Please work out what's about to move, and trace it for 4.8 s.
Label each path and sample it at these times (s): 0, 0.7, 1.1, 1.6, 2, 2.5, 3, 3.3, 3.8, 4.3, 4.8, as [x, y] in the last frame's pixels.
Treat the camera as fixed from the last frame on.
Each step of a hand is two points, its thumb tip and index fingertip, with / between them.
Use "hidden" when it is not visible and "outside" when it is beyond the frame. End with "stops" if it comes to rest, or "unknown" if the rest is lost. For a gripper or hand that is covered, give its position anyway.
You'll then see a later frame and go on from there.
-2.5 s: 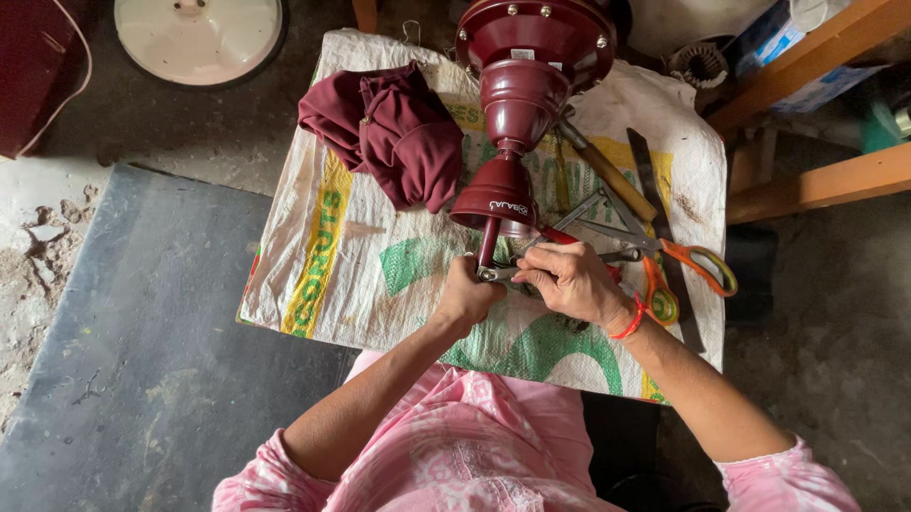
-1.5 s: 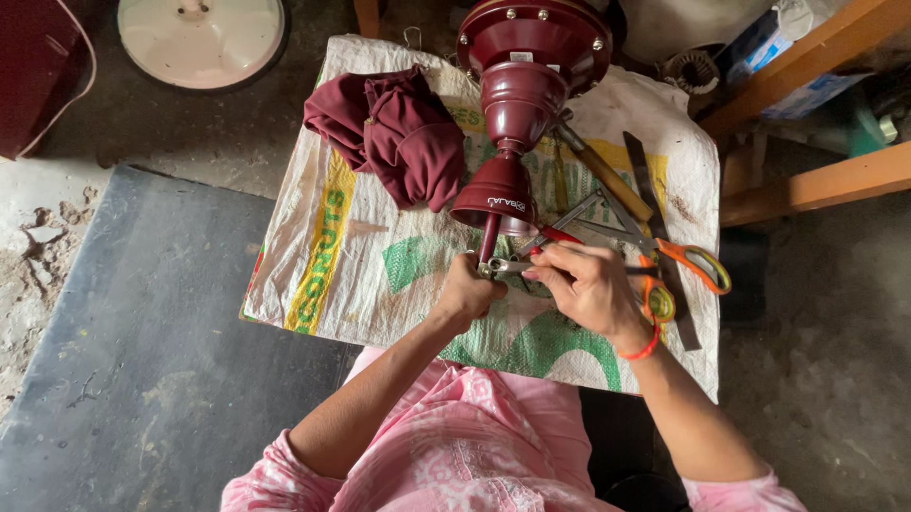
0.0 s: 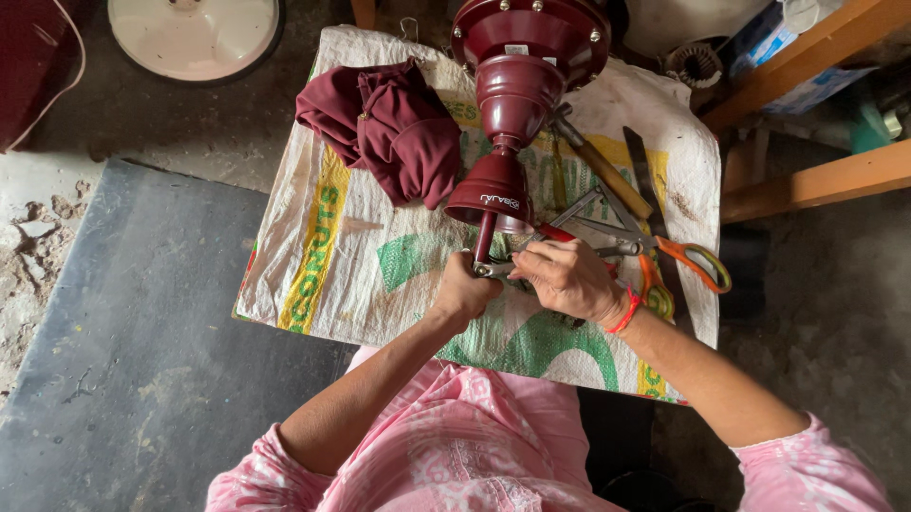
metal ring spanner: [558, 260] [553, 306] [562, 261] [551, 248] [552, 265] [552, 294] [615, 242] [585, 240] stops
left hand: [497, 284]/[481, 265] [498, 288]/[483, 267] [499, 291]/[487, 271] [497, 290]/[489, 272] [498, 281]/[486, 267] [501, 284]/[492, 278] [504, 277]/[473, 271] [487, 268]/[479, 287] [463, 247]/[479, 270] [483, 254]/[481, 275] [502, 262]/[494, 276]
right hand: [516, 272]/[516, 262] [506, 284]/[516, 286] [514, 273]/[518, 264] [513, 270]/[523, 262] [508, 274]/[525, 271] [508, 284]/[522, 284] [588, 227]/[589, 222] [665, 188]/[668, 172] [657, 186]/[655, 181] [550, 164]/[531, 136] [508, 158]/[489, 135]

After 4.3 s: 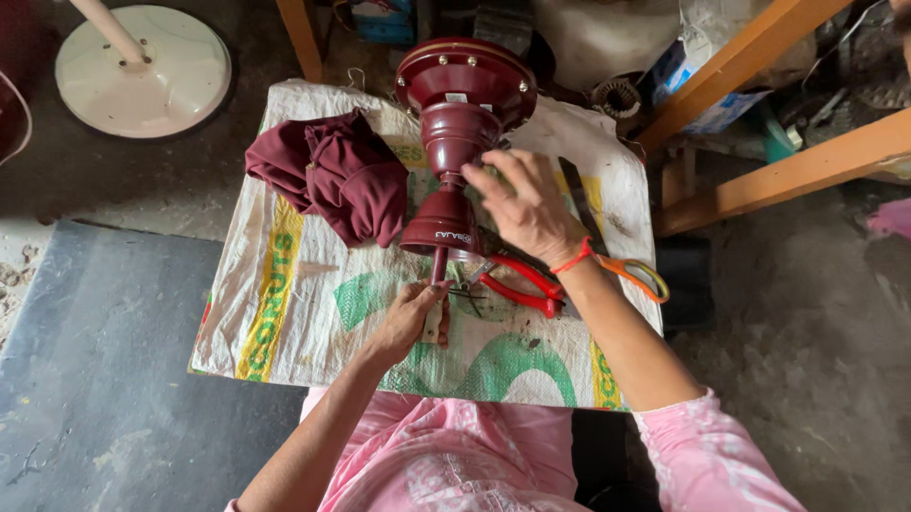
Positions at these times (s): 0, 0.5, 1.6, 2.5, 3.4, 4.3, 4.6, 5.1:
maroon ceiling fan motor with downrod and canopies: [458, 145] [463, 145] [481, 104] [492, 186] [399, 157] [445, 162] [456, 142] [465, 163]
left hand: [443, 283]/[444, 304] [462, 290]/[456, 304] [432, 79]/[478, 136] [444, 137]/[438, 120] [391, 153]/[397, 84] [462, 148]/[463, 134] [481, 159]/[475, 137] [495, 164]/[489, 148]
right hand: [498, 195]/[476, 171] [458, 193]/[437, 172] [474, 145]/[484, 108] [557, 120]/[550, 165] [445, 155]/[421, 157] [467, 190]/[497, 158] [404, 366]/[430, 341] [548, 202]/[567, 169]

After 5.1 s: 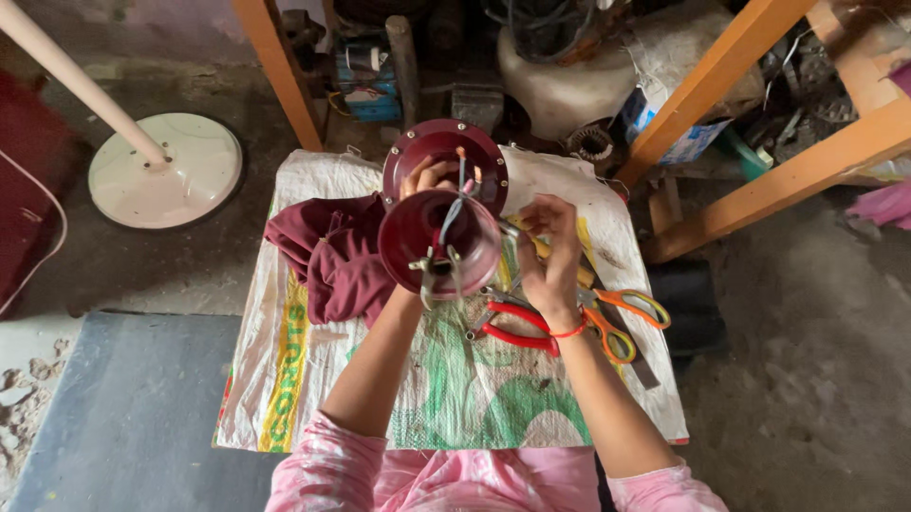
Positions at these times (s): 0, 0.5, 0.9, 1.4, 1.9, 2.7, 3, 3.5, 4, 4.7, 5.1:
maroon ceiling fan motor with downrod and canopies: [443, 206] [440, 208] [431, 204] [431, 208] [430, 208] [427, 204] [427, 198] [425, 200] [428, 206] [411, 172] [333, 230]
left hand: [470, 204]/[463, 190] [460, 191]/[450, 183] [450, 192]/[445, 179] [449, 185]/[433, 185] [453, 188]/[434, 194] [441, 192]/[432, 183] [439, 188]/[432, 176] [436, 190]/[425, 178] [443, 200]/[436, 187] [450, 163]/[439, 139] [396, 228]/[397, 227]
right hand: [521, 232]/[534, 202] [501, 247]/[498, 219] [620, 240]/[621, 229] [588, 251]/[590, 249] [581, 236]/[591, 236] [589, 251]/[589, 245] [591, 251]/[589, 244] [596, 257]/[595, 249] [594, 248]/[588, 241] [587, 248]/[587, 241] [584, 249]/[586, 241]

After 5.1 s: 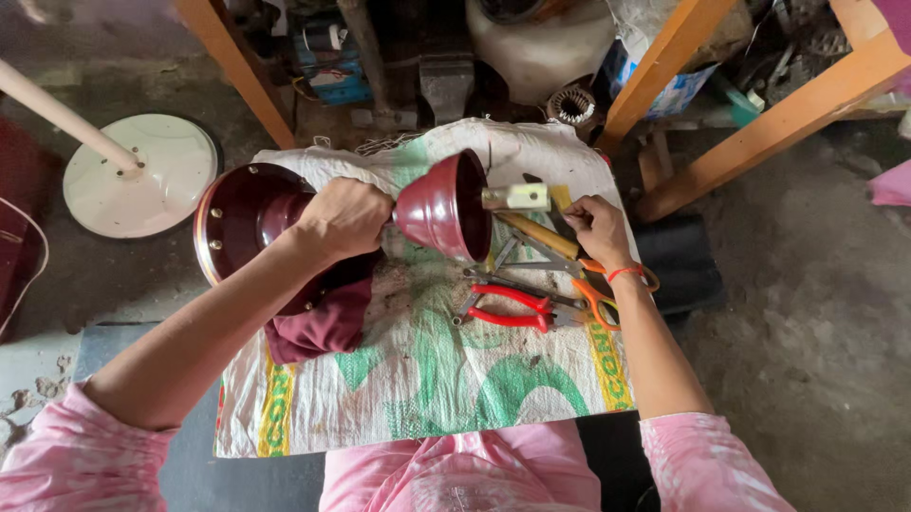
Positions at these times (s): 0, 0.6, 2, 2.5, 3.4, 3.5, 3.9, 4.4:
maroon ceiling fan motor with downrod and canopies: [302, 228] [360, 223] [402, 178] [414, 175] [431, 162] [431, 159] [427, 163] [424, 167]
left hand: [369, 219]/[370, 217] [421, 237]/[413, 239] [428, 228]/[437, 225] [453, 215]/[446, 228] [466, 208]/[465, 210] [462, 209]/[464, 214] [473, 212]/[465, 217] [470, 214]/[469, 217]
right hand: [570, 219]/[571, 211] [571, 219]/[570, 212] [510, 259]/[503, 253] [550, 284]/[548, 275] [537, 316]/[536, 312] [530, 317]/[529, 312] [547, 316]/[551, 302] [549, 311]/[552, 313]

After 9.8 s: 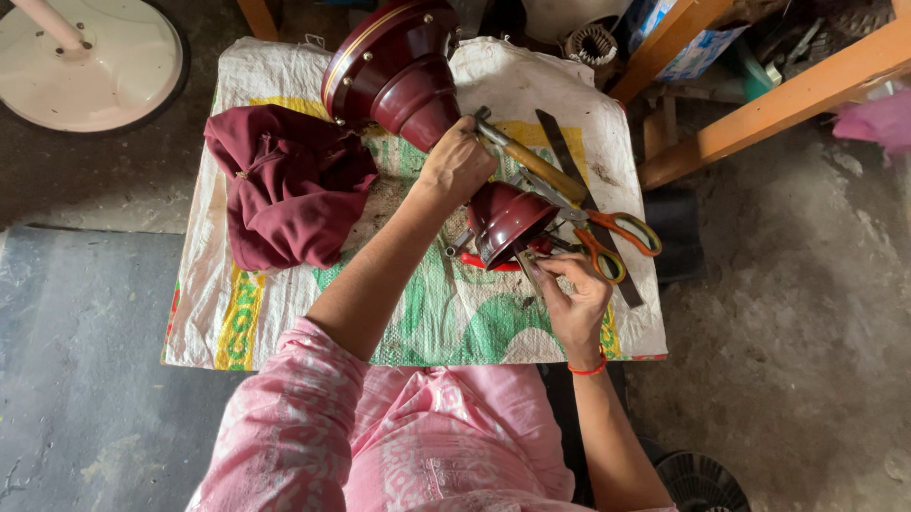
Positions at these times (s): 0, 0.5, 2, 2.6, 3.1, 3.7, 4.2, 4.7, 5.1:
maroon ceiling fan motor with downrod and canopies: [419, 107] [418, 106] [405, 105] [357, 101] [373, 97] [377, 88] stops
left hand: [463, 168]/[458, 172] [460, 170]/[458, 173] [459, 175]/[457, 176] [414, 168]/[421, 166] [504, 213]/[480, 182] [502, 215]/[473, 173] stops
right hand: [539, 269]/[541, 260] [542, 262]/[544, 258] [557, 245]/[560, 241] [516, 221]/[532, 197] [508, 238]/[508, 224] [496, 243]/[497, 236] stops

